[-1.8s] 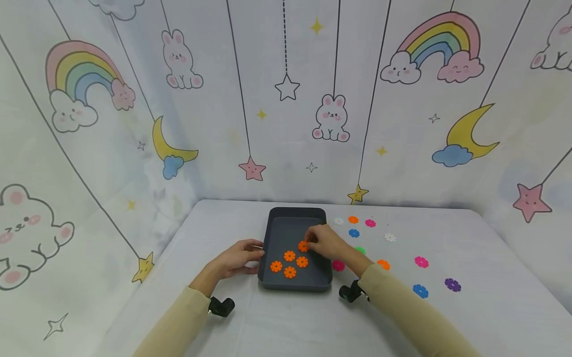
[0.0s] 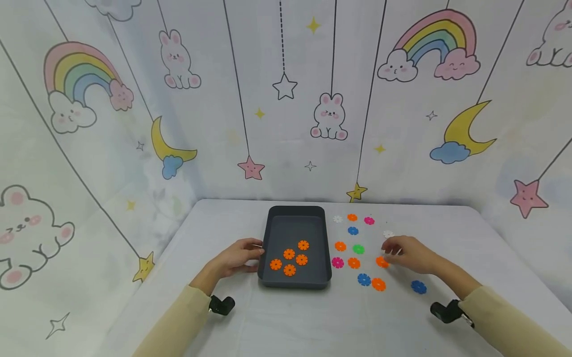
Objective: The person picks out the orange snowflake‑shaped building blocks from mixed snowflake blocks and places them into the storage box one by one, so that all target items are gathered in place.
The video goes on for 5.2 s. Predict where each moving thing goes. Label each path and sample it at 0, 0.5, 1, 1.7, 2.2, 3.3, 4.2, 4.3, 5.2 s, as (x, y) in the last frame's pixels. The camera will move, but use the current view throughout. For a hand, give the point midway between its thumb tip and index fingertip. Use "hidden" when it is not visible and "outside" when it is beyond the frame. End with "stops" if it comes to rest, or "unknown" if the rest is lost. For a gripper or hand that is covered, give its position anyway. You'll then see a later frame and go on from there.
orange snowflake block: (382, 262) (382, 262) (385, 261) (366, 247) (339, 242) (294, 235) (288, 240) stops
right hand: (385, 258) (385, 263) (390, 261) (371, 247) (344, 243) (298, 233) (292, 236) (293, 234) (344, 231)

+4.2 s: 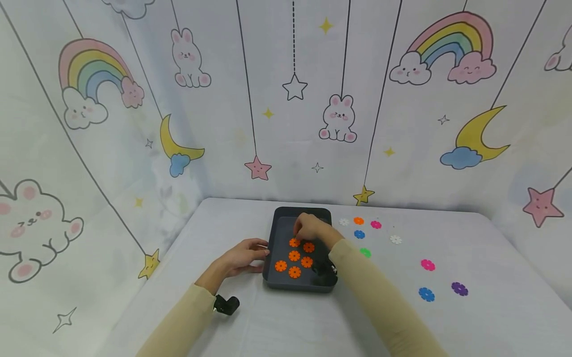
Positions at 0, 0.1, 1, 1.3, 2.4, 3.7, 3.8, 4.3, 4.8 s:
orange snowflake block: (385, 290) (385, 290) (385, 290) (385, 290) (387, 290) (326, 239) (318, 236) (295, 237) (285, 245)
right hand: (297, 238) (299, 236) (351, 235) (371, 251) (389, 290) (332, 239) (324, 237) (299, 237) (289, 244)

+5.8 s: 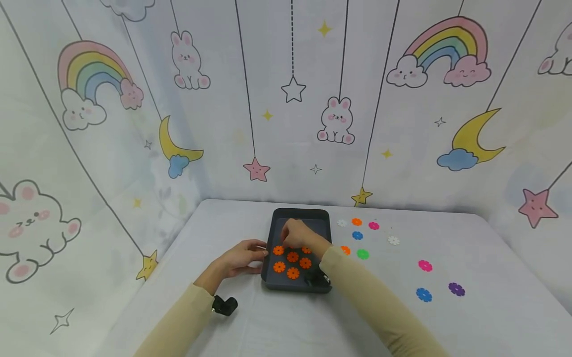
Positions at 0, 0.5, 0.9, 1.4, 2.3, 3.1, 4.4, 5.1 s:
orange snowflake block: (358, 268) (358, 268) (358, 268) (358, 268) (357, 267) (352, 251) (312, 236) (311, 237)
right hand: (283, 245) (310, 234) (344, 239) (363, 256) (361, 270) (358, 251) (315, 235) (314, 235)

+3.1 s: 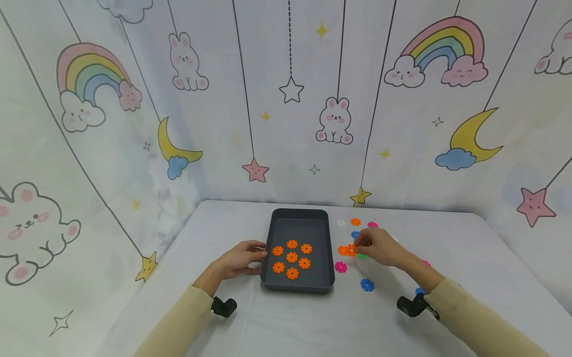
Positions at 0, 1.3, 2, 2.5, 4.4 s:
orange snowflake block: (350, 251) (311, 236) stops
right hand: (357, 250) (314, 235) (313, 235) (327, 232) (347, 241)

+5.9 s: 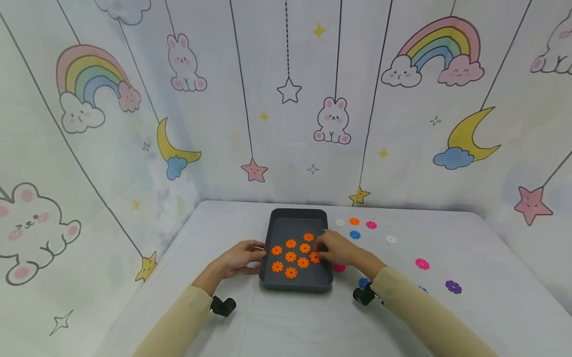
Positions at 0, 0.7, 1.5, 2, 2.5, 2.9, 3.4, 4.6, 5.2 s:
orange snowflake block: (354, 221) (354, 221) (354, 221) (353, 221) (354, 220) (354, 220) (350, 219) (321, 248) (308, 269)
right hand: (317, 256) (335, 241) (359, 219) (359, 220) (359, 222) (361, 218) (356, 219) (326, 247) (312, 267)

